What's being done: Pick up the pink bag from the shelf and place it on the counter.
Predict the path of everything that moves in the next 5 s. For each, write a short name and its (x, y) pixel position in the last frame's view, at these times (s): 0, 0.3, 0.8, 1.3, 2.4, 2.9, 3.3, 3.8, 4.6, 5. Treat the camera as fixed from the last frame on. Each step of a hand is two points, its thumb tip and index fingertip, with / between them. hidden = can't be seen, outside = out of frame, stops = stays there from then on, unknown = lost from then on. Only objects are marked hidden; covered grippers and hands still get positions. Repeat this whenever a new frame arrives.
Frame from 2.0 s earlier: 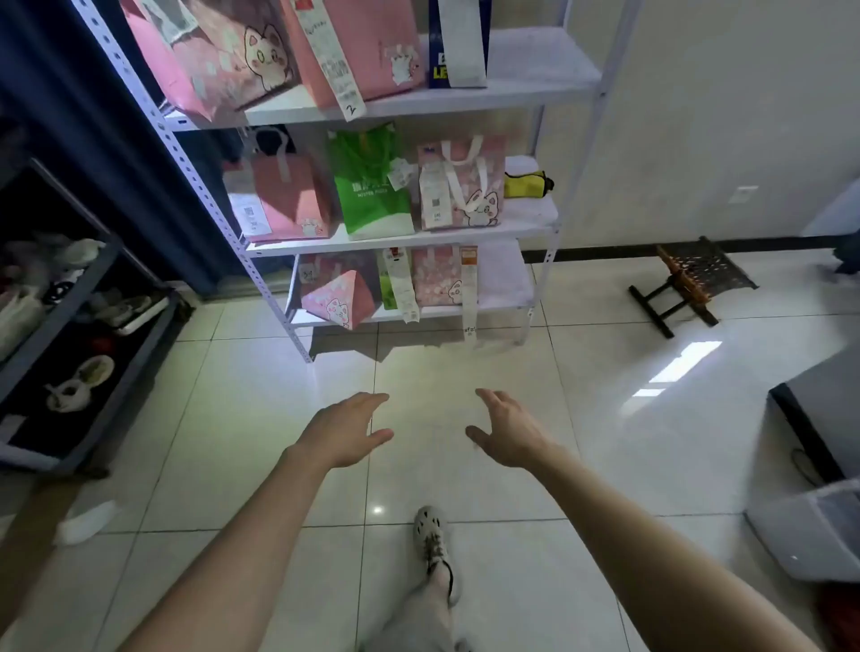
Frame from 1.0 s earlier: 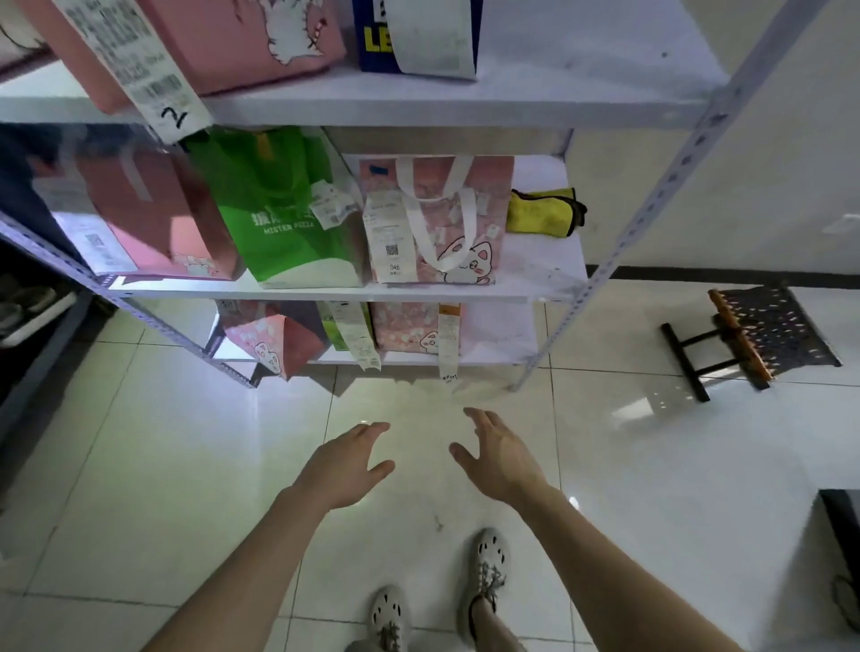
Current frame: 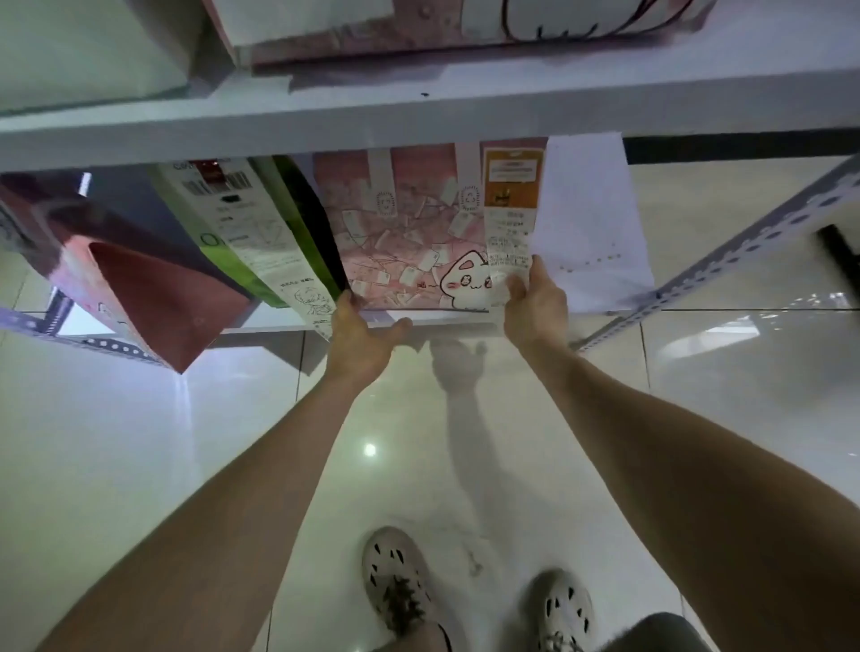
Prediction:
pink cat-print bag with orange label and long receipt: (425, 226) (472, 269) (605, 584) hidden hidden hidden hidden hidden hidden hidden
left hand: (413, 319)/(362, 295) (437, 346)/(376, 301) (401, 587)/(327, 493) unknown
right hand: (521, 277)/(516, 271) (569, 336)/(559, 312) (681, 604)/(717, 479) unknown

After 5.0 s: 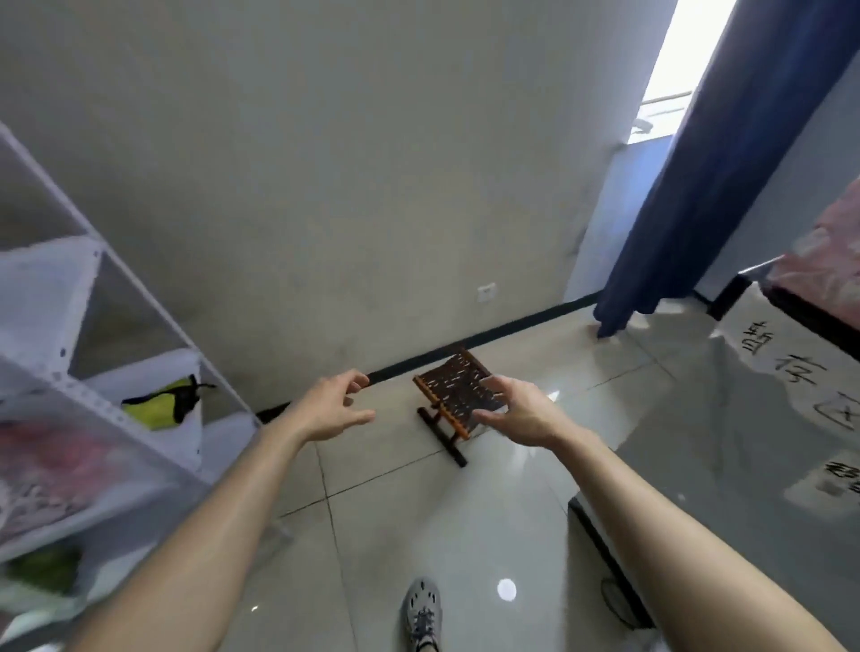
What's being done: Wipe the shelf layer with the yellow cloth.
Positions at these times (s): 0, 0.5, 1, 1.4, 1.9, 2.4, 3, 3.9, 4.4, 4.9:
yellow cloth with black trim: (164, 405) (164, 405) (164, 405) (164, 405) (164, 405) (140, 425) (137, 425) (133, 447) (160, 420) (160, 444)
left hand: (377, 416)/(368, 384) (204, 417)/(186, 397) (149, 445)/(129, 451) (157, 457)/(120, 481) (227, 451)/(196, 484) (165, 449)/(147, 489) (141, 463)/(139, 471) (132, 471)/(116, 486) (136, 473)/(130, 479) (137, 475)/(130, 484)
right hand: (473, 412)/(483, 385) (282, 378)/(286, 351) (202, 370)/(195, 357) (187, 398)/(170, 400) (196, 404)/(184, 406) (146, 426)/(118, 426) (140, 439)/(105, 444) (120, 458)/(94, 476) (158, 425)/(138, 442) (151, 454)/(133, 471)

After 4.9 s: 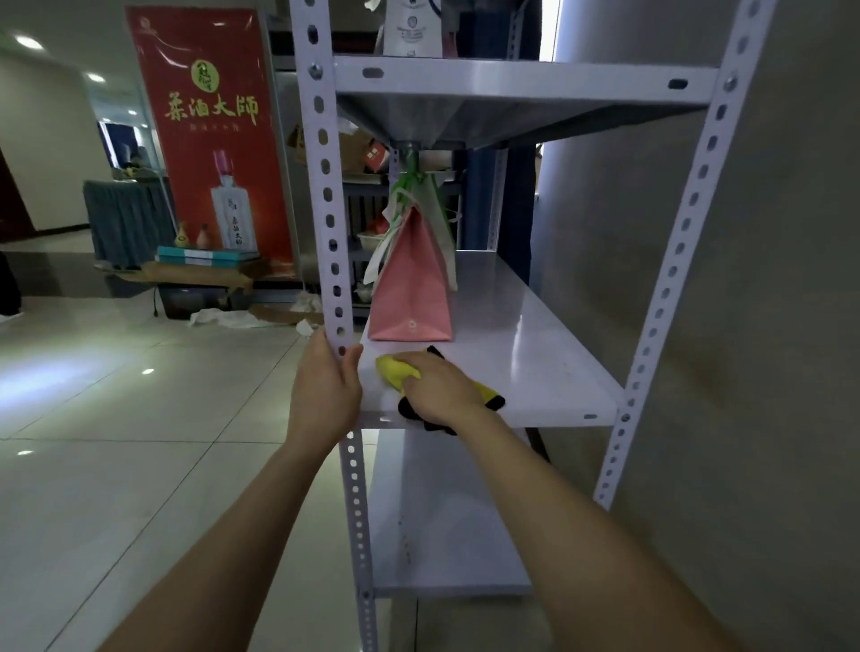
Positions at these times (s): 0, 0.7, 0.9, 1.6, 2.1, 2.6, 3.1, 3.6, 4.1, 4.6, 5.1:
yellow cloth with black trim: (427, 386) (534, 340) (515, 319) (498, 359) (521, 363) (550, 382) (422, 395) (559, 376) (529, 368) (417, 392) (543, 343)
left hand: (356, 345)/(348, 342) (456, 375)/(437, 370) (457, 375)/(437, 369) (457, 377)/(434, 371) (457, 376)/(435, 369) (452, 363)/(438, 353) (349, 283)/(294, 255) (353, 283)/(317, 251) (352, 281)/(317, 249) (350, 283)/(313, 253) (347, 284)/(310, 261)
right hand: (406, 372)/(395, 363) (519, 325)/(521, 316) (499, 306)/(507, 299) (471, 354)/(465, 340) (495, 357)/(484, 339) (531, 372)/(519, 350) (390, 386)/(381, 370) (529, 361)/(531, 353) (496, 356)/(500, 344) (401, 389)/(376, 367) (524, 340)/(531, 321)

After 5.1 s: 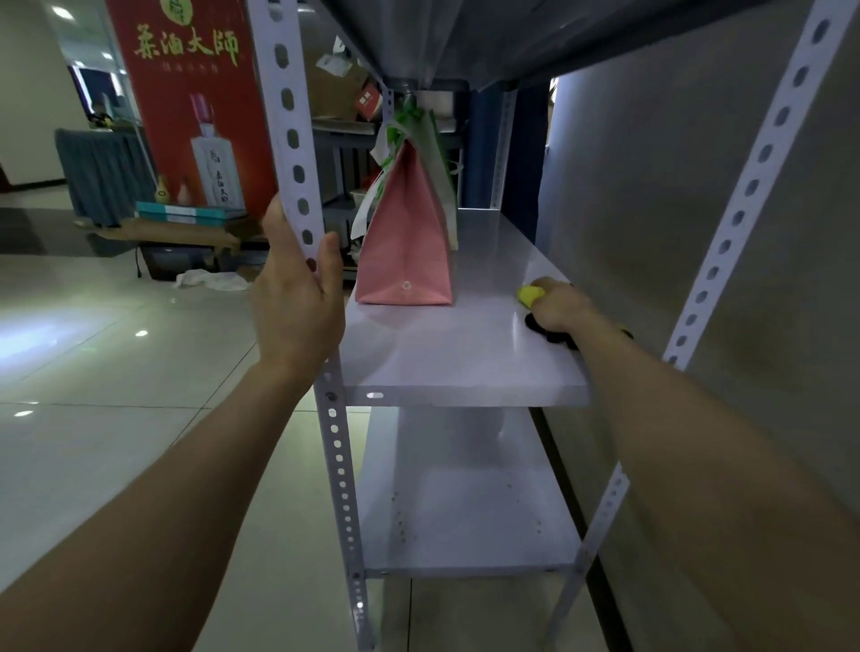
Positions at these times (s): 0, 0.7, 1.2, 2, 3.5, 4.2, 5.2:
yellow cloth with black trim: (552, 311) (529, 389) (462, 527) (395, 497) (401, 490) (495, 463) (483, 535)
left hand: (321, 233)/(275, 204) (326, 230)/(275, 193) (350, 448)/(351, 449) (339, 455)/(335, 453) (336, 450)/(336, 450) stops
right hand: (531, 306)/(538, 285) (505, 385)/(482, 346) (454, 530)/(443, 492) (364, 507)/(348, 494) (380, 503)/(370, 473) (474, 465)/(469, 437) (447, 537)/(463, 506)

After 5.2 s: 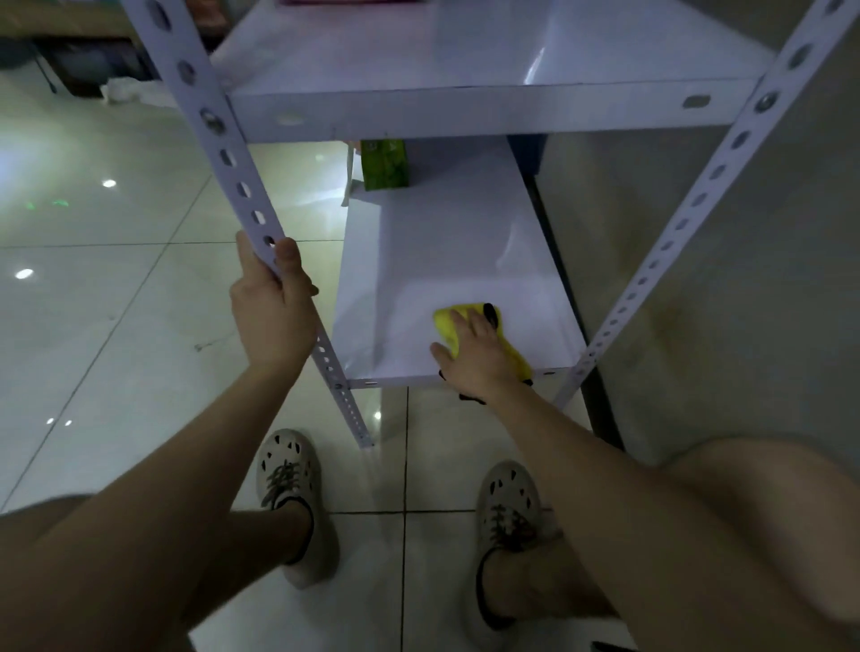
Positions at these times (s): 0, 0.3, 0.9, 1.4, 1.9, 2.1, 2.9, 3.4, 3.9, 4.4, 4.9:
yellow cloth with black trim: (477, 341) (478, 349) (474, 326) (443, 331) (418, 368) (414, 382) (442, 357) (444, 356) (439, 367) (439, 365) (446, 370)
left hand: (274, 234)/(274, 241) (343, 300)/(299, 310) (373, 346)/(388, 346) (368, 302)/(371, 305) (410, 345)/(408, 328) (420, 365)/(421, 346) (424, 397)/(422, 350) (423, 396)/(421, 346) (378, 439)/(371, 389) (344, 453)/(338, 400) (349, 418)/(343, 368)
right hand: (437, 344)/(455, 314) (508, 321)/(518, 332) (489, 316)/(501, 319) (468, 346)/(465, 325) (448, 366)/(467, 328) (453, 361)/(459, 352) (465, 365)/(460, 348) (476, 377)/(472, 358) (441, 430)/(435, 393) (441, 413)/(451, 365) (450, 389)/(428, 344)

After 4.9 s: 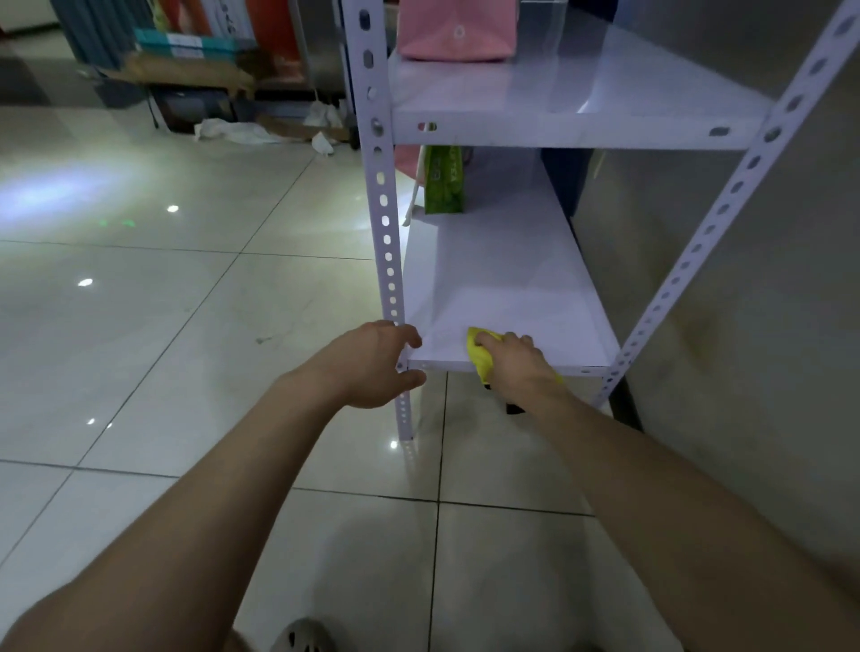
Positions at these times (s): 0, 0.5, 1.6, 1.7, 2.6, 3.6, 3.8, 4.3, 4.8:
yellow cloth with black trim: (494, 360) (564, 278) hidden hidden outside outside outside outside outside
left hand: (424, 371)/(418, 335) (378, 296)/(372, 265) outside unknown
right hand: (497, 376)/(480, 337) (559, 314)/(568, 227) unknown

